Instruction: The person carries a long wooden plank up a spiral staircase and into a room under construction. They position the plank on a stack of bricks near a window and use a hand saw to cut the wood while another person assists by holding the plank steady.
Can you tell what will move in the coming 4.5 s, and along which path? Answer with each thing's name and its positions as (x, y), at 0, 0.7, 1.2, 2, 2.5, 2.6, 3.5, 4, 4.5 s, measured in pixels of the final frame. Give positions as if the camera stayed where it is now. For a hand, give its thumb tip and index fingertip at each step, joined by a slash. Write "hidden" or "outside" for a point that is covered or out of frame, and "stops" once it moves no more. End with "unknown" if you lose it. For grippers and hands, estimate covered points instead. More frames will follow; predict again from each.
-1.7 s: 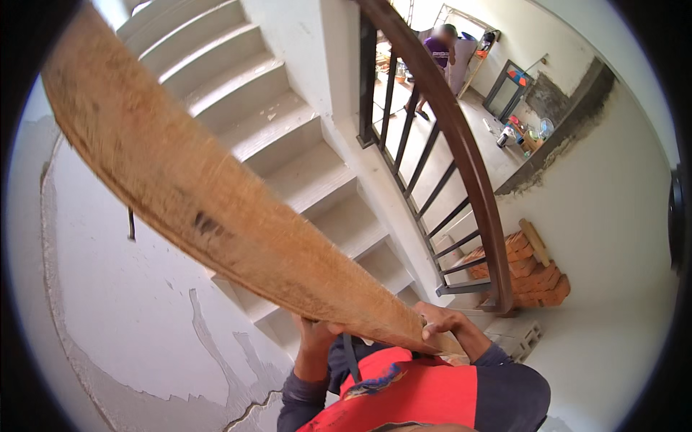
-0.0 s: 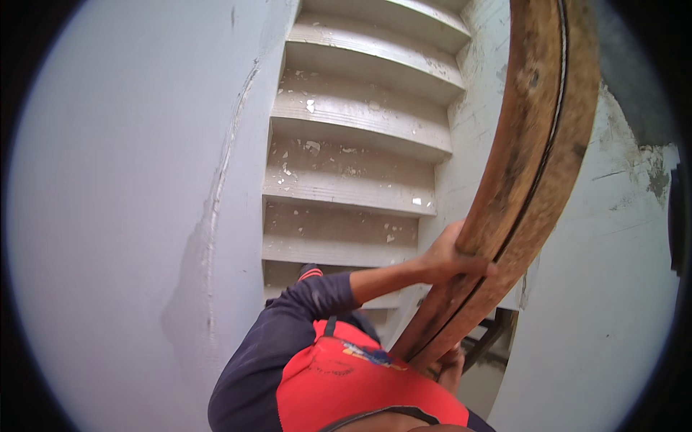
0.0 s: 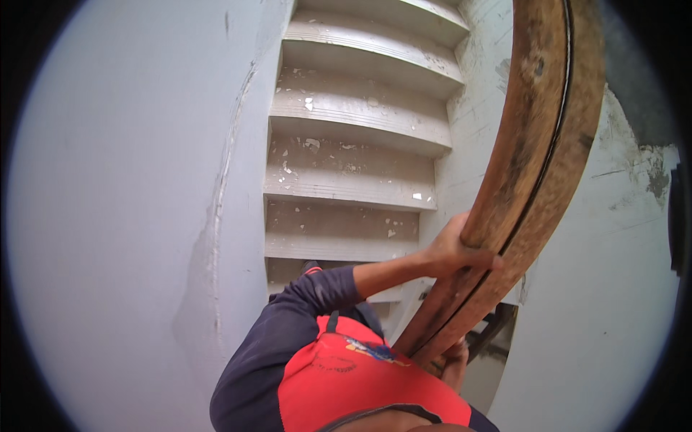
thick wooden beam with a nail: (521, 160) outside hidden hidden hidden hidden hidden hidden hidden
long thin wooden plank: (562, 171) outside hidden hidden hidden hidden hidden hidden hidden
left hand: (501, 264)/(503, 219) (531, 25)/(521, 33) unknown

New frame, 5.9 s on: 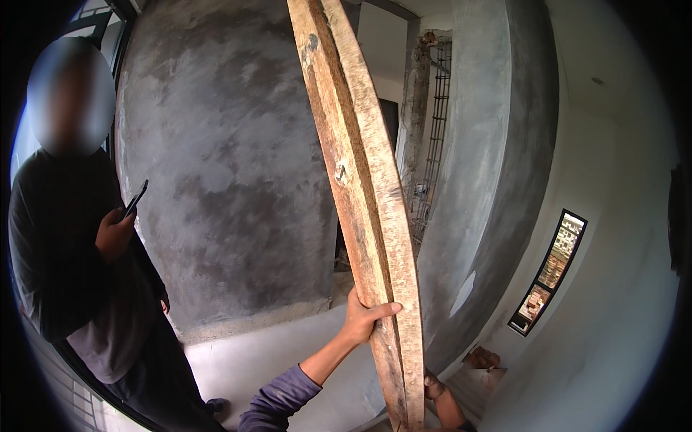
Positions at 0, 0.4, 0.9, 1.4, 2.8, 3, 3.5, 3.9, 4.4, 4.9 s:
thick wooden beam with a nail: (348, 189) (348, 201) (368, 316) (367, 351) (380, 195) (385, 208) (380, 216) (340, 212) (360, 203) (375, 196)
long thin wooden plank: (384, 189) (388, 208) (391, 323) (381, 349) (406, 206) (411, 218) (402, 219) (357, 221) (356, 243) (383, 206)
left hand: (400, 306)/(391, 280) (395, 305)/(396, 280) (352, 264)/(362, 244) (335, 195)/(350, 192) (386, 258)/(400, 249) (384, 249)/(400, 249) (360, 237)/(380, 234) (337, 229)/(353, 231) (352, 198)/(364, 194) (372, 185)/(383, 188)
right hand: (424, 381)/(402, 361) (422, 384)/(405, 370) (400, 373)/(386, 373) (405, 345)/(384, 335) (395, 364)/(393, 369) (392, 355)/(387, 359) (359, 334)/(369, 336) (334, 316)/(349, 330) (345, 278)/(348, 296) (372, 247)/(372, 265)

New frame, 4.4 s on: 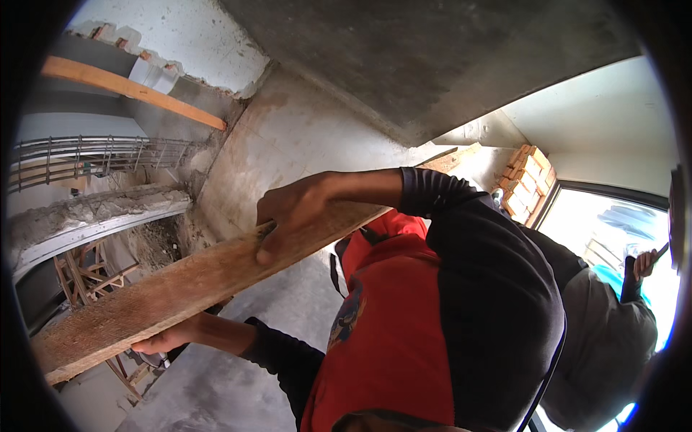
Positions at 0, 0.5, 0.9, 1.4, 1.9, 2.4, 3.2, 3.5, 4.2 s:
thick wooden beam with a nail: (129, 321) (107, 299) (93, 275) (92, 269) (100, 260) (93, 246) (77, 251) (77, 252) hidden
long thin wooden plank: (189, 286) (112, 277) (94, 251) (90, 243) (92, 238) (82, 226) (67, 234) (67, 233) (95, 266)
left hand: (131, 344)/(113, 323) (99, 314)/(93, 293) (92, 281)/(91, 256) (96, 267)/(99, 244) (96, 265)/(98, 249) (94, 255)/(99, 239) (90, 252)/(93, 241) (91, 250)/(94, 237) (93, 287)/(90, 262)
right hand: (265, 261)/(278, 241) (176, 256)/(198, 241) (153, 228)/(182, 220) (139, 219)/(171, 216) (120, 228)/(150, 226) (125, 218)/(153, 212) (130, 213)/(145, 211) (124, 210)/(144, 207) (118, 254)/(135, 245)

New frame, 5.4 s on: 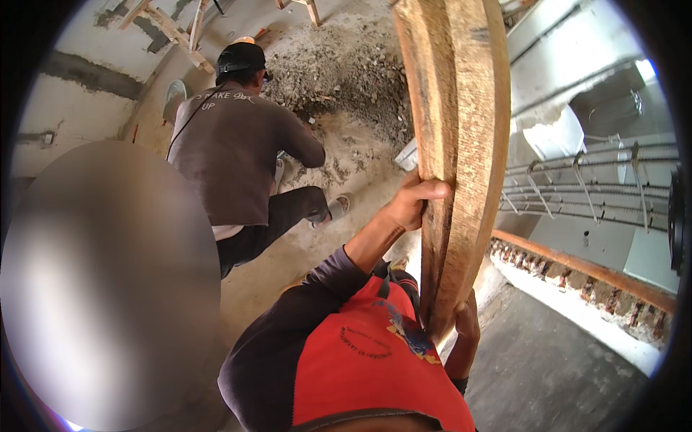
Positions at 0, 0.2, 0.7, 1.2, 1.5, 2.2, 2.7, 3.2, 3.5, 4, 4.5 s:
thick wooden beam with a nail: (435, 135) (434, 104) (422, 53) (396, 27) (385, 4) outside outside outside outside outside outside
long thin wooden plank: (481, 135) (483, 105) (465, 50) (436, 27) (420, 9) outside outside outside outside outside outside
left hand: (440, 188)/(457, 159) (441, 157)/(456, 135) (433, 93)/(447, 84) (414, 55)/(429, 53) (401, 32)/(418, 36) outside outside outside outside outside outside
right hand: (462, 308)/(442, 280) (463, 286)/(443, 260) (461, 229)/(438, 213) (456, 185)/(432, 183) (442, 151)/(420, 161) (436, 102)/(432, 115) (421, 59)/(417, 81) (425, 17)/(427, 36) outside/(428, 14) outside outside

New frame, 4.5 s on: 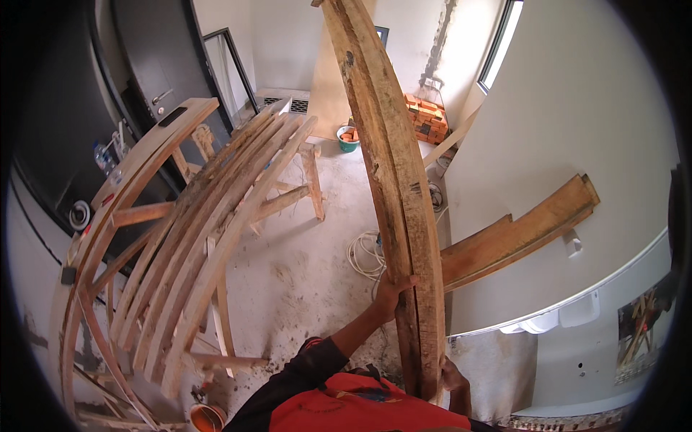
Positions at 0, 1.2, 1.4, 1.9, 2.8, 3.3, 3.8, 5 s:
thick wooden beam with a nail: (384, 194) (382, 91) (389, 84) (411, 74) (428, 76) (424, 68) (427, 61) (441, 40)
long thin wooden plank: (416, 194) (400, 94) (403, 88) (424, 78) (440, 78) (437, 70) (439, 64) (467, 46)
left hand: (414, 276)/(414, 264) (391, 106)/(396, 110) (396, 99)/(400, 103) (417, 84)/(419, 89) (428, 76)/(431, 79) (421, 62)/(425, 65) (421, 58)/(425, 61) (432, 55)/(438, 57)
right hand: (441, 359)/(422, 352) (406, 175)/(401, 181) (408, 161)/(403, 168) (427, 118)/(421, 130) (432, 95)/(427, 107) (423, 79)/(421, 94) (422, 78)/(421, 90) (440, 63)/(449, 58)

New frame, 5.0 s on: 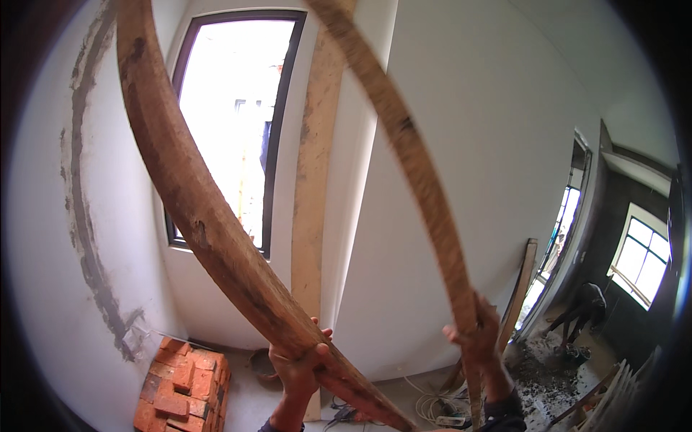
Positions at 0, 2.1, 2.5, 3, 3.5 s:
thick wooden beam with a nail: (200, 216) (238, 364) (211, 184) (213, 192) (189, 195)
long thin wooden plank: (430, 194) (517, 320) (519, 187) (528, 172) (540, 173)
left hand: (325, 344)/(301, 318) (248, 373)/(196, 329) (306, 360)/(268, 326) (298, 340)/(259, 309) (264, 327)/(237, 298)
right hand: (447, 330)/(465, 289) (512, 210)/(521, 194) (507, 215)/(523, 185) (520, 215)/(535, 186) (535, 227)/(553, 198)

